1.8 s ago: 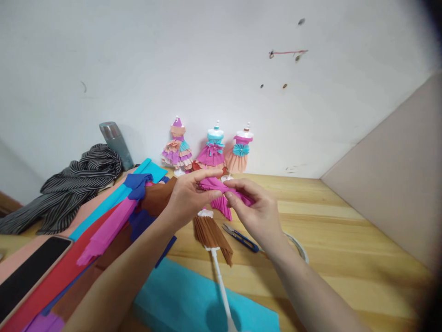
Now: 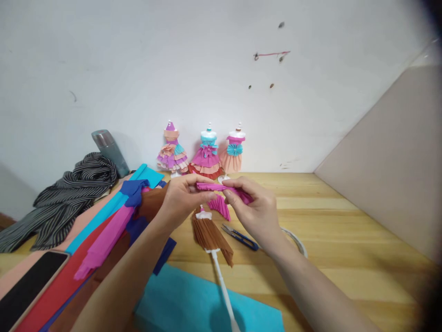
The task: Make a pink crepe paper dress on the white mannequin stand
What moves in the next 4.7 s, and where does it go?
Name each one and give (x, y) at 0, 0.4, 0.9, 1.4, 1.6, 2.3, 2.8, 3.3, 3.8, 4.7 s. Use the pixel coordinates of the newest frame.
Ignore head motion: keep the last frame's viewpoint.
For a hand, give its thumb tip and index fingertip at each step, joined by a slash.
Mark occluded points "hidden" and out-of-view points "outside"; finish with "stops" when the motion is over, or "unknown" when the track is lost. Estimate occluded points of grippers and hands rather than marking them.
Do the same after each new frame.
left hand: (223, 196)/(218, 185) (222, 197)/(219, 185) (223, 195)/(219, 186) (225, 200)/(213, 190) (227, 202)/(219, 182) (219, 193)/(217, 191) (219, 193)/(215, 192) (219, 191)/(215, 189) (215, 188)/(213, 183) (215, 189)/(219, 189)
right hand: (226, 190)/(220, 186) (227, 190)/(220, 190) (228, 192)/(223, 196) (226, 192)/(221, 196) (225, 193)/(221, 197) (221, 196)/(224, 198) (222, 198)/(227, 202) (223, 197)/(231, 194) (224, 194)/(220, 187) (229, 191)/(223, 192)

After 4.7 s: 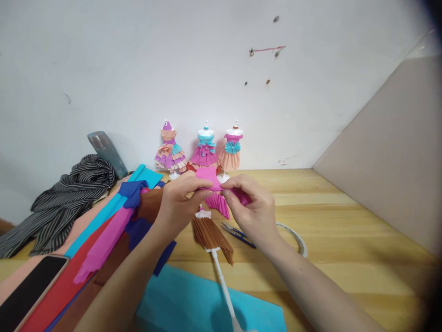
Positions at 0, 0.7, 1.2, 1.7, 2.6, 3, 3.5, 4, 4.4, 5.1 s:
pleated pink crepe paper strip: (215, 184) (217, 186) (218, 186) (217, 187) (218, 192) stops
left hand: (212, 189)/(216, 189) (213, 192)/(215, 192) (217, 191)/(211, 181) (215, 190)/(207, 162) (211, 188)/(213, 188) (211, 188)/(218, 189) (217, 195)/(215, 193) (218, 192)/(214, 193) (219, 193)/(213, 188) (218, 192)/(209, 164)
right hand: (226, 190)/(220, 191) (224, 195)/(224, 196) (227, 192)/(229, 194) (226, 192)/(216, 189) (225, 193)/(218, 191) (227, 192)/(221, 191) (230, 195)/(227, 200) (227, 195)/(226, 200) (226, 195)/(223, 197) (220, 196)/(217, 193)

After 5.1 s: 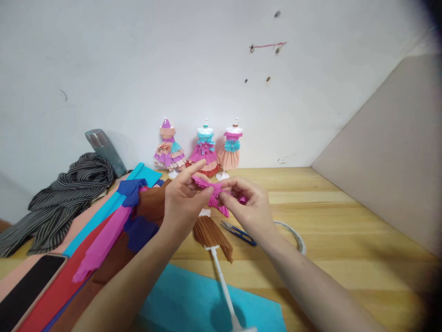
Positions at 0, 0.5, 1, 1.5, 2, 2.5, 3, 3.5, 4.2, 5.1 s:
pleated pink crepe paper strip: (217, 189) (217, 186) (217, 186) (216, 187) (214, 190) (216, 192) (231, 206) (242, 226) (250, 264) (261, 268)
left hand: (217, 189)/(209, 162) (223, 191)/(207, 161) (222, 189)/(203, 159) (223, 189)/(210, 164) (220, 191)/(208, 165) (219, 191)/(209, 165) (221, 196)/(210, 166) (206, 184)/(205, 174) (197, 214)/(198, 218) (195, 232)/(189, 231)
right hand: (220, 194)/(217, 190) (222, 190)/(221, 197) (222, 190)/(221, 184) (219, 193)/(215, 188) (216, 194)/(217, 194) (215, 194)/(216, 195) (220, 199)/(230, 205) (227, 214)/(235, 218) (233, 242)/(243, 247) (237, 247)/(232, 242)

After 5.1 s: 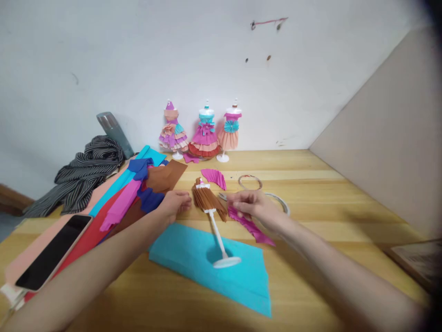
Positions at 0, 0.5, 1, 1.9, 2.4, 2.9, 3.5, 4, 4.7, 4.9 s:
white mannequin stand with brown pleated paper: (208, 202) (210, 201) (210, 201) (210, 205) (213, 203) (216, 189) (209, 171) (211, 174) stops
left hand: (196, 198)/(191, 197) (202, 190)/(199, 197) (205, 193)/(202, 198) (210, 197)/(206, 199) (212, 195)/(210, 196) (213, 181)/(211, 175) (204, 170)/(205, 165) (206, 174)/(208, 170) (207, 172)/(213, 171) (206, 171)/(210, 173)
right hand: (230, 206)/(227, 204) (216, 195)/(217, 197) (212, 193)/(218, 196) (209, 195)/(211, 198) (212, 192)/(213, 194) (218, 175)/(220, 175) (216, 166)/(210, 161) (217, 170)/(211, 165) stops

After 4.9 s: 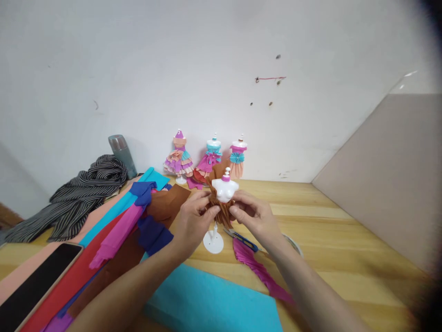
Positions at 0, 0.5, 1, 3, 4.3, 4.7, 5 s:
white mannequin stand with brown pleated paper: (222, 211) (223, 209) (223, 207) (209, 227) (215, 226) (219, 224) (220, 219)
left hand: (217, 206)/(221, 209) (221, 209)/(210, 220) (224, 213)/(220, 204) unknown
right hand: (229, 208)/(224, 202) (229, 206)/(224, 201) (228, 206)/(227, 201) (226, 234)/(229, 236) (229, 222)/(224, 221) (227, 217)/(226, 219) (231, 217)/(233, 223)

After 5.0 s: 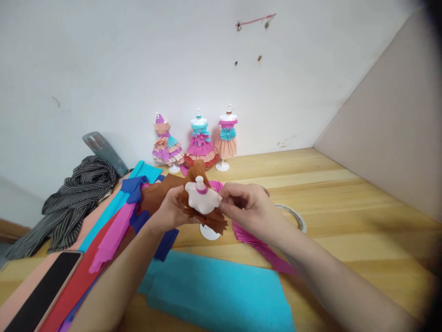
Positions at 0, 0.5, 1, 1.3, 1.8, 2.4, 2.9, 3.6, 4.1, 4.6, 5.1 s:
white mannequin stand with brown pleated paper: (206, 209) (213, 200) (212, 197) (213, 197) (215, 196) (213, 196) (214, 195) (214, 195) (212, 198) (210, 210) (206, 217)
right hand: (217, 206)/(221, 212) (213, 206)/(215, 195) (211, 199)/(213, 191) (213, 196)/(214, 192) (212, 196)/(216, 192) (211, 195)/(211, 189) (211, 195)/(211, 189) (213, 193)/(213, 191) (211, 192)/(215, 190) (207, 199)/(218, 203) (200, 206)/(211, 211)

